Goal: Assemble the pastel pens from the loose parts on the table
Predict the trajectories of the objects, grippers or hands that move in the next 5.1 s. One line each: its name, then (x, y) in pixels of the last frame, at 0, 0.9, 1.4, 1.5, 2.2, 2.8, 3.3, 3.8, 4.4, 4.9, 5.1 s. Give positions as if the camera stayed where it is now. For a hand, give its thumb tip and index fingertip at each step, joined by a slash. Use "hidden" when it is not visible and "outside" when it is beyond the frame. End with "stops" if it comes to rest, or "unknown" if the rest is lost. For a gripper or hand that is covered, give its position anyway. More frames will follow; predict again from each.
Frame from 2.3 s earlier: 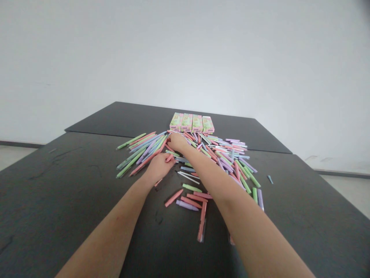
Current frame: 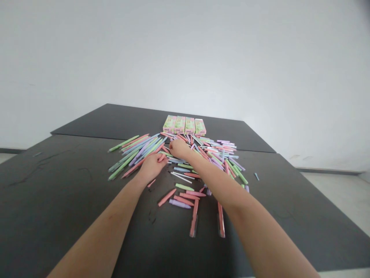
pink pen barrel: (161, 158) (161, 158) (160, 158) (160, 158) (160, 157) (160, 157) (159, 157) (159, 156) (156, 155) stops
left hand: (168, 160)/(166, 165) (167, 159)/(165, 164) (167, 159)/(166, 164) (167, 158)/(166, 164) (167, 158)/(165, 164) (167, 159)/(165, 163) (167, 158)/(164, 164) (166, 158)/(164, 163) (164, 156)/(163, 159) stops
right hand: (169, 150)/(170, 151) (169, 146)/(166, 146) (168, 149)/(167, 151) (170, 151)/(167, 151) (175, 150)/(172, 151) (179, 151)/(173, 149) (181, 147)/(177, 147) (167, 152)/(163, 150) (175, 150)/(174, 149) (170, 153)/(164, 152) (172, 154)/(166, 155)

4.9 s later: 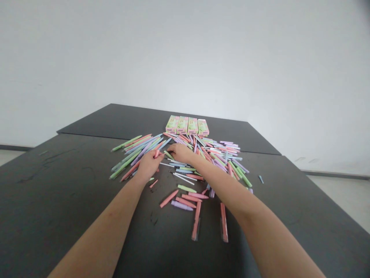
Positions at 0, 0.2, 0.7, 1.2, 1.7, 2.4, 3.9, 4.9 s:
left hand: (165, 155)/(164, 158) (164, 155)/(164, 158) (165, 156)/(163, 161) (165, 155)/(163, 160) (166, 156)/(163, 162) (166, 155)/(164, 161) (166, 156)/(164, 161) (172, 155)/(171, 158)
right hand: (172, 153)/(167, 152) (174, 154)/(168, 155) (179, 156)/(174, 155) (182, 147)/(176, 147) (183, 146)/(178, 143) (179, 147)/(173, 144) (194, 150)/(190, 149) (188, 148)/(186, 148)

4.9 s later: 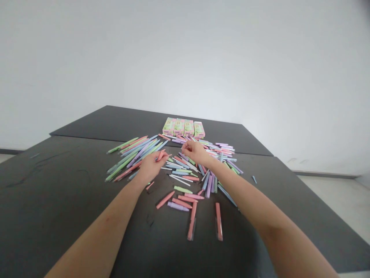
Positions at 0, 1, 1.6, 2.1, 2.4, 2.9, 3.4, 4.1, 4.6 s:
pink pen barrel: (160, 157) (175, 163) stops
small pink pen tip: (183, 148) (191, 161) (187, 161) (187, 161) (186, 161) (187, 162) stops
left hand: (169, 157)/(168, 160) (185, 164)/(187, 163) (185, 164)/(186, 164) (185, 165)/(186, 165) (184, 165)/(187, 165) (184, 166)/(186, 167) (184, 166)/(182, 172) (184, 166)/(184, 164) (184, 165)/(184, 166)
right hand: (184, 150)/(182, 150) (191, 164)/(188, 163) (190, 165)/(186, 163) (190, 165)/(187, 163) (189, 165)/(187, 163) (190, 166)/(187, 163) (189, 166)/(186, 166) (188, 168)/(186, 165) (187, 170)/(184, 167)

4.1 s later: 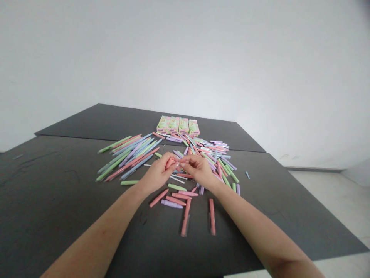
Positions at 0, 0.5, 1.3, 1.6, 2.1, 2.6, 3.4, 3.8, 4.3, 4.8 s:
pink pen barrel: (169, 163) (166, 162) (169, 171) (169, 172) (173, 166) (173, 167) (179, 166) stops
left hand: (177, 164)/(178, 162) (177, 163)/(177, 164) (175, 160)/(182, 161) (174, 160)/(178, 166) (182, 174)/(184, 159) (181, 174)/(183, 162) (182, 168)/(183, 175) (182, 167)/(185, 168) stops
right hand: (181, 166)/(179, 163) (180, 168)/(177, 165) (182, 162)/(180, 163) (183, 162)/(181, 161) (182, 165)/(180, 166) (181, 165)/(180, 166) (186, 159)/(186, 158) (185, 160)/(184, 159) (182, 163)/(183, 162) (182, 163)/(180, 162)

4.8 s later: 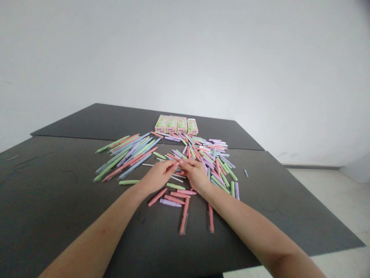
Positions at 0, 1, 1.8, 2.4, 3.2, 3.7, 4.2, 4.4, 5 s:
white pen refill: (176, 178) (176, 178) (174, 180) (193, 154) (182, 160) (184, 163) (181, 161) stops
left hand: (179, 165)/(182, 169) (175, 161)/(178, 163) (174, 160)/(177, 160) (177, 163)/(182, 160) (176, 164)/(180, 159) (178, 169)/(183, 166) (176, 166)/(181, 161) stops
right hand: (180, 162)/(178, 161) (176, 174)/(173, 175) (182, 176)/(181, 176) (193, 151)/(191, 146) (188, 160)/(182, 160) (184, 166)/(178, 161) (185, 166)/(182, 154) (196, 150)/(192, 147) (189, 155)/(190, 155)

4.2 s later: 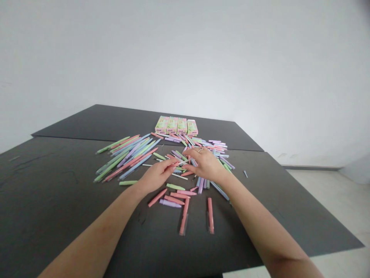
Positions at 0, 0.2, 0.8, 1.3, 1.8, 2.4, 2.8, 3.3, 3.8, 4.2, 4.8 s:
pink pen barrel: (173, 164) (171, 164) (170, 165) (164, 162) (157, 157) (151, 153) (153, 154) (171, 163) (172, 165) stops
white pen refill: (182, 161) (183, 159) (182, 160) (170, 157) (162, 151) (155, 147) (158, 148) (177, 159) (179, 161) (179, 163) (179, 165)
small pink pen end plug: hidden hidden hidden hidden hidden (162, 144) (171, 142) (188, 151) (188, 155) (186, 158) (185, 161)
left hand: (176, 166)/(181, 162) (175, 165)/(179, 161) (176, 166)/(181, 161) (170, 161)/(170, 166) (161, 155)/(160, 162) (155, 151)/(156, 157) (158, 152)/(158, 160) (176, 163)/(177, 170) (178, 165)/(178, 172) (178, 166)/(182, 170) (179, 168)/(182, 171)
right hand: (184, 167)/(182, 155) (195, 151)/(192, 148) (189, 156)/(190, 156) (170, 157)/(172, 156) (170, 143)/(164, 142) (164, 146)/(163, 147) (173, 145)/(170, 145) (190, 151)/(188, 151) (189, 155)/(187, 155) (187, 160)/(184, 160) (185, 163)/(186, 161)

